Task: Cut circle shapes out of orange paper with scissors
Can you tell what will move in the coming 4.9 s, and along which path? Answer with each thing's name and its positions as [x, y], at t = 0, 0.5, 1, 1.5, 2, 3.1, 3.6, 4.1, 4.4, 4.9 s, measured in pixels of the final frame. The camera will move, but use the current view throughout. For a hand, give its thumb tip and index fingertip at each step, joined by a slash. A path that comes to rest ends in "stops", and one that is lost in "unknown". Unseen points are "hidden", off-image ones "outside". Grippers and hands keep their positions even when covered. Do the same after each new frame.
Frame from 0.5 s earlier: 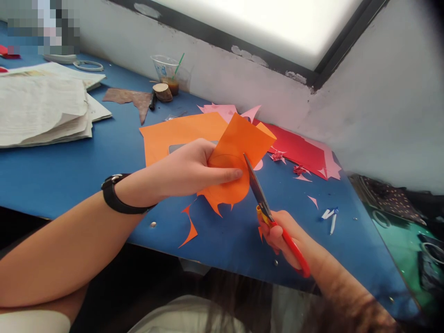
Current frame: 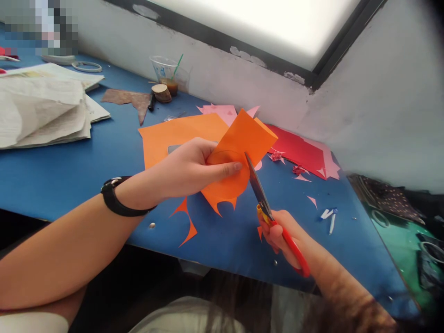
orange paper piece with drawn circle: [234, 159] [236, 160] [236, 161] [235, 162] [234, 164] [235, 161] [227, 171] [231, 176] [228, 186] [228, 186]
red and yellow handled scissors: [267, 212] [267, 211] [268, 213] [267, 212] [267, 212] [269, 212] [266, 220] [271, 224] [271, 233] [271, 232]
left hand: [242, 174]/[217, 179] [243, 179]/[217, 181] [244, 176]/[225, 183] [245, 177]/[226, 183] [242, 177]/[219, 183] [248, 175]/[244, 121] [237, 181]/[248, 163] [244, 190]/[252, 170] [240, 201]/[255, 185] [241, 201]/[253, 186]
right hand: [266, 226]/[269, 235] [265, 229]/[269, 235] [269, 229]/[269, 236] [267, 226]/[269, 236] [263, 230]/[269, 236] [269, 224]/[269, 234] [272, 235]/[271, 245] [273, 244]/[277, 250] [276, 254]/[280, 266] [281, 246]/[280, 263]

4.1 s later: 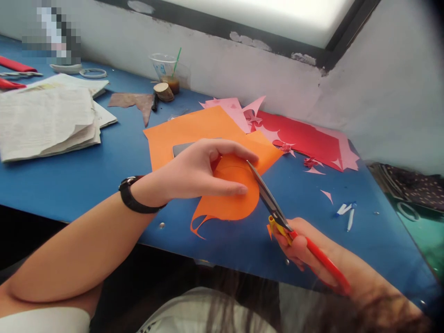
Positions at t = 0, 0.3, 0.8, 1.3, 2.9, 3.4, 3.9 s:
orange paper piece with drawn circle: [236, 176] [232, 187] [233, 187] [232, 191] [228, 193] [227, 193] [230, 187]
left hand: [251, 191]/[258, 168] [246, 202]/[262, 185] [248, 202]/[260, 186] [248, 204]/[262, 178] [240, 207]/[259, 186] [240, 205]/[257, 187] [241, 197]/[253, 181]
right hand: [284, 246]/[289, 250] [288, 256]/[293, 266] [293, 249]/[293, 264] unknown

